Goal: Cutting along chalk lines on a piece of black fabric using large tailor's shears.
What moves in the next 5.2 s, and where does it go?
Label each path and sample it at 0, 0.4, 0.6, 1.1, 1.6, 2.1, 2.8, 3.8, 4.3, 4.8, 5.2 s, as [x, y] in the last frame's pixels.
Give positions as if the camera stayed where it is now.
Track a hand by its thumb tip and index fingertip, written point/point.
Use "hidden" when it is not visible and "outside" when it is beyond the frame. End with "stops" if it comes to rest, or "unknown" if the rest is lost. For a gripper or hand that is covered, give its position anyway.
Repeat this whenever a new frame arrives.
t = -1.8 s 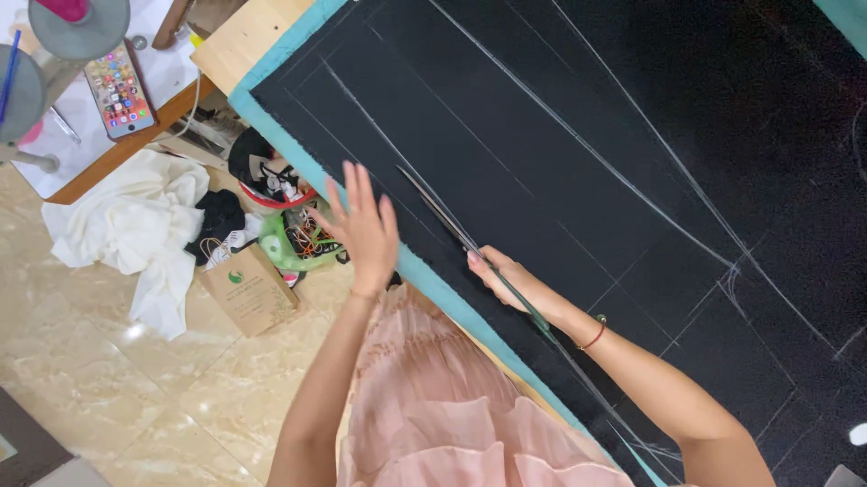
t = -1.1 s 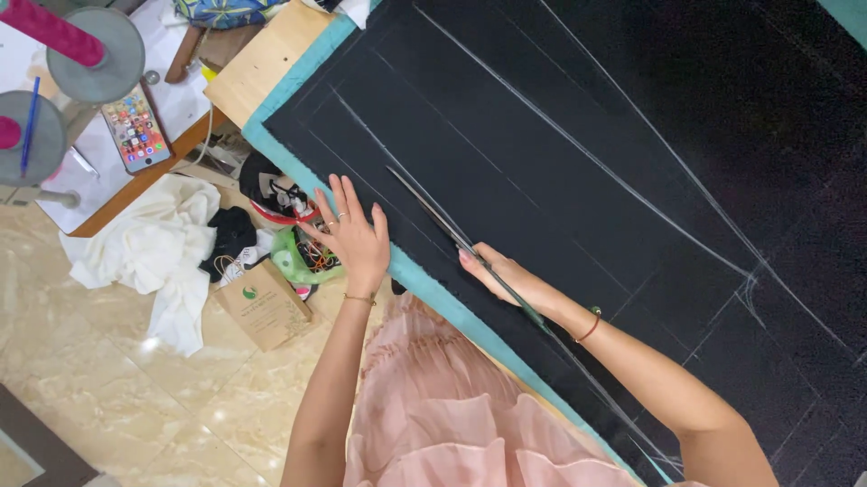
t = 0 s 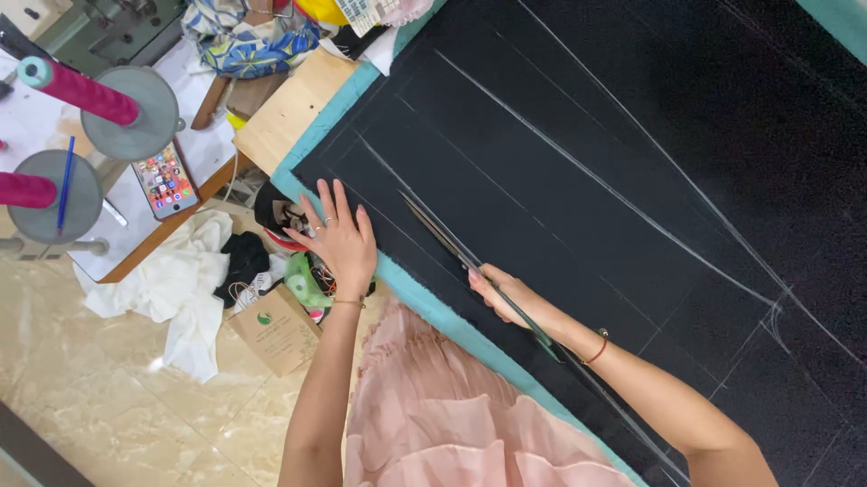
large tailor's shears with green handles: [477, 269] [456, 245] [456, 244] [443, 225] [443, 221] [451, 221] [447, 207] [517, 301] [587, 366] [598, 417] [591, 428]
black fabric offcut strip: [396, 248] [396, 248] [396, 248] [396, 248] [396, 248] [396, 248] [396, 248] [396, 236] [488, 326] [475, 270] [485, 266]
left hand: [360, 209]/[337, 182] [366, 211]/[336, 184] [367, 211]/[335, 184] [371, 208]/[337, 183] [372, 207]/[337, 181] [369, 196]/[333, 171] [372, 190]/[334, 167] [356, 186]/[351, 190] [524, 349]/[518, 342] [511, 292]/[524, 259] [509, 283]/[506, 265]
right hand: [473, 270]/[478, 292] [450, 248]/[456, 269] [456, 243]/[459, 268] [436, 229]/[448, 251] [435, 223]/[447, 247] [449, 223]/[454, 246] [441, 206]/[452, 232] [519, 329]/[505, 329] [588, 391]/[562, 374] [605, 446]/[575, 418] [597, 459]/[565, 428]

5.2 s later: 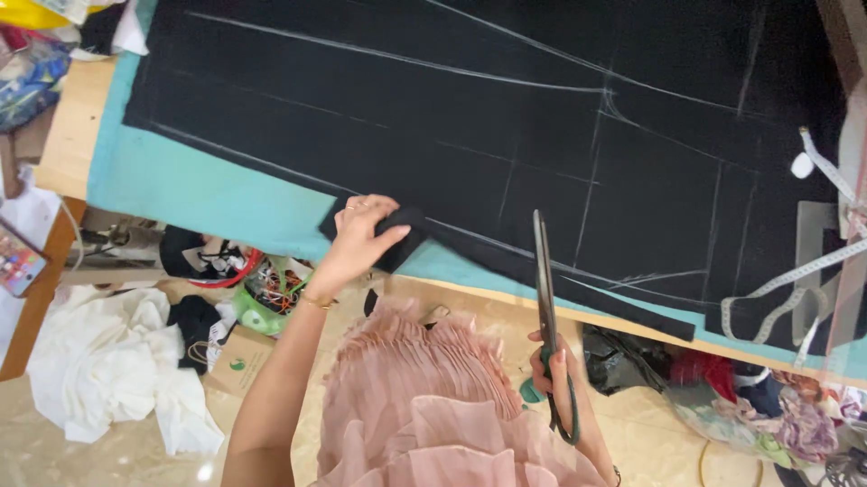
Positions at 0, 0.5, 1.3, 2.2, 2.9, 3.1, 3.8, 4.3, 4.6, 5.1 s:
large tailor's shears with green handles: [549, 325] [502, 290] [463, 339] [643, 458] [699, 422] [716, 401] [837, 327] outside outside outside
black fabric offcut strip: [393, 233] outside [63, 134] hidden hidden hidden hidden hidden hidden hidden
left hand: [401, 234]/[391, 220] outside [278, 141]/[238, 96] [556, 279]/[555, 238] [662, 358]/[683, 322] [681, 345]/[701, 310] [763, 259]/[768, 223] [789, 255]/[781, 224] [793, 255]/[778, 234] [773, 239]/[770, 230]
right hand: [560, 350]/[531, 339] [513, 309]/[490, 302] [456, 355]/[446, 344] [647, 474]/[619, 455] [706, 441]/[672, 426] [722, 422]/[689, 405] [866, 339]/[809, 330] outside/[844, 282] outside outside

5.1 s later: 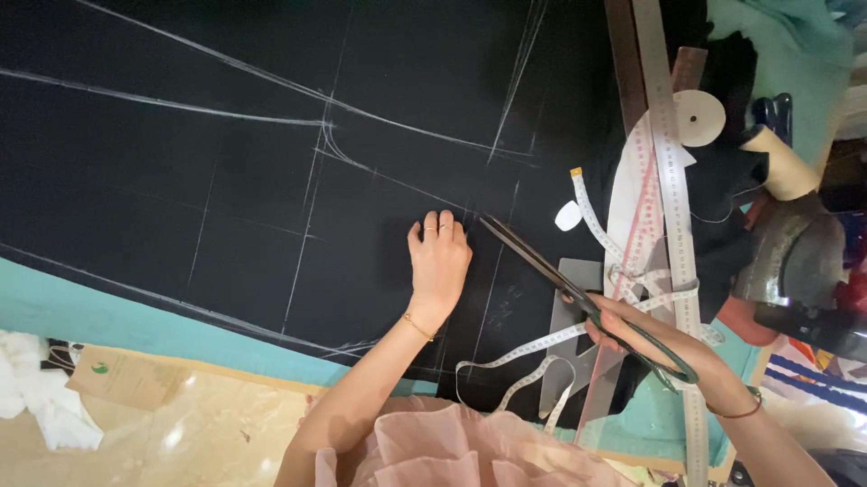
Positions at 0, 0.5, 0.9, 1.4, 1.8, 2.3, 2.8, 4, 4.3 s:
large tailor's shears with green handles: [576, 294] [576, 271] [562, 242] [556, 231] [563, 235] [560, 228] [559, 227] [512, 205] [505, 202]
left hand: [459, 238]/[453, 227] [464, 239]/[459, 235] [466, 243]/[460, 241] [468, 242]/[462, 243] stops
right hand: [600, 312]/[569, 297] [598, 288]/[566, 282] [577, 264]/[559, 241] [571, 257]/[554, 233] [580, 251]/[555, 239] [569, 247]/[554, 236] [567, 246]/[548, 239] [514, 220]/[503, 215] [505, 219]/[496, 212]

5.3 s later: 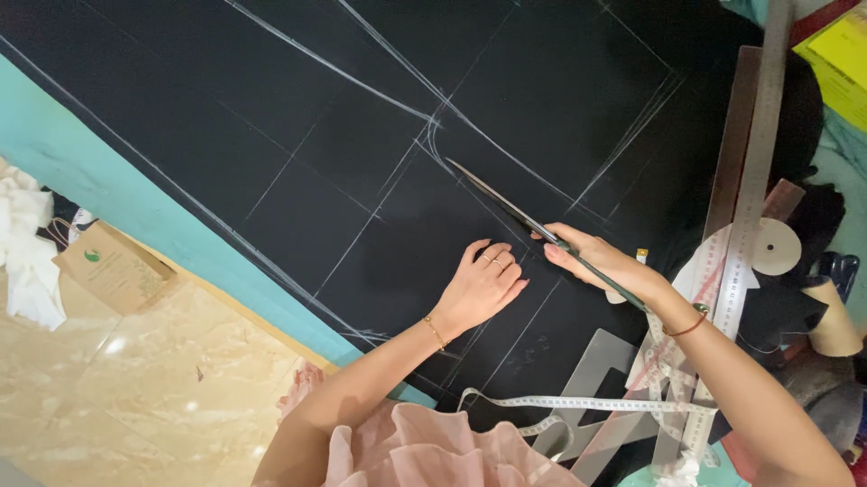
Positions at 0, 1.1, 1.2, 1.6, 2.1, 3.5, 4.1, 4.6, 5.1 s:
large tailor's shears with green handles: [546, 234] [539, 238] [539, 238] [537, 241] [534, 247] [480, 254] [452, 255] [426, 251] [412, 243]
left hand: [523, 282]/[512, 273] [509, 283]/[509, 233] [509, 283]/[509, 233] [512, 286]/[512, 234] [512, 288]/[514, 236] [450, 320]/[485, 270] [423, 322]/[470, 282] [415, 324]/[465, 290] [415, 320]/[465, 291]
right hand: [542, 247]/[537, 237] [532, 247]/[529, 241] [532, 247]/[529, 241] [535, 243]/[522, 246] [526, 250]/[523, 248] [478, 256]/[473, 265] [443, 260]/[447, 259] [415, 253]/[426, 254] [405, 244]/[400, 258]

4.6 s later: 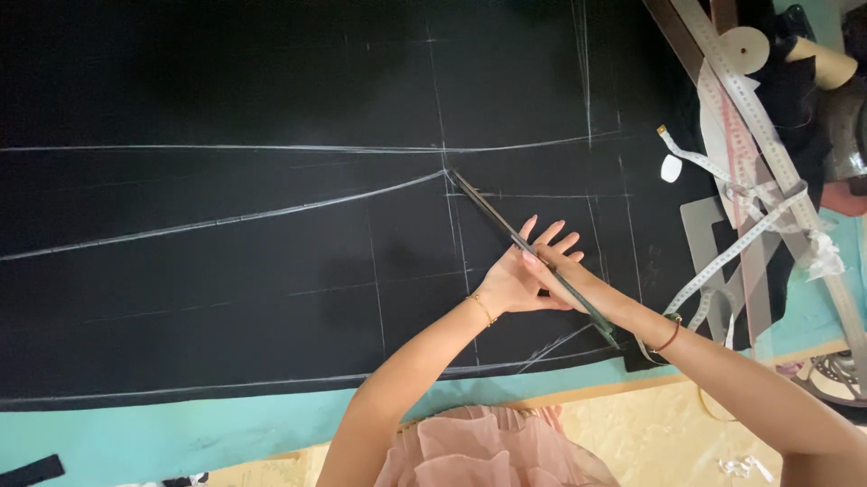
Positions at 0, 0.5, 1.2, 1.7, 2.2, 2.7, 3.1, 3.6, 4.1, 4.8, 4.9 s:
large tailor's shears with green handles: [528, 250] [519, 253] [515, 254] [516, 257] [518, 254] [534, 242] [590, 191] [602, 113] [596, 99] [617, 146] [617, 164]
left hand: [567, 310]/[576, 253] [563, 308]/[576, 254] [556, 298]/[579, 254] [557, 307]/[577, 254] [560, 295]/[579, 254] [566, 289]/[559, 237] [551, 217]/[510, 180] [567, 196]/[527, 156] [577, 194]/[535, 153] [578, 188]/[531, 151] [570, 183]/[527, 150]
right hand: [528, 257]/[523, 254] [523, 256]/[514, 273] [517, 256]/[514, 276] [520, 255]/[511, 273] [519, 256]/[510, 270] [543, 243]/[531, 256] [601, 194]/[580, 208] [618, 122]/[591, 126] [616, 112]/[590, 120] [641, 147]/[626, 173] [637, 162]/[621, 194]

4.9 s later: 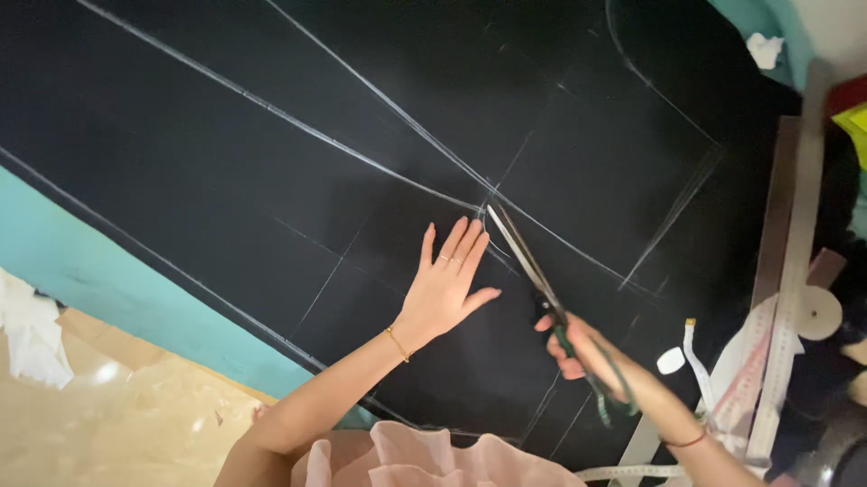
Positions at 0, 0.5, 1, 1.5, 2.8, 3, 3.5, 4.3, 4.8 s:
large tailor's shears with green handles: [554, 306] [507, 334] [488, 331] [484, 333] [591, 265] [597, 251] [591, 242] stops
left hand: [498, 292]/[483, 233] [474, 248]/[476, 208] [474, 248]/[475, 211] [473, 248]/[475, 213] [504, 294]/[493, 241] [510, 298]/[499, 242] [513, 300]/[502, 242] stops
right hand: [567, 320]/[540, 333] [512, 345]/[485, 354] [502, 340]/[464, 350] [496, 343]/[460, 354] [590, 290]/[577, 273] [598, 278]/[585, 261] [594, 269]/[586, 259] [597, 264]/[591, 259] [586, 256]/[594, 259]

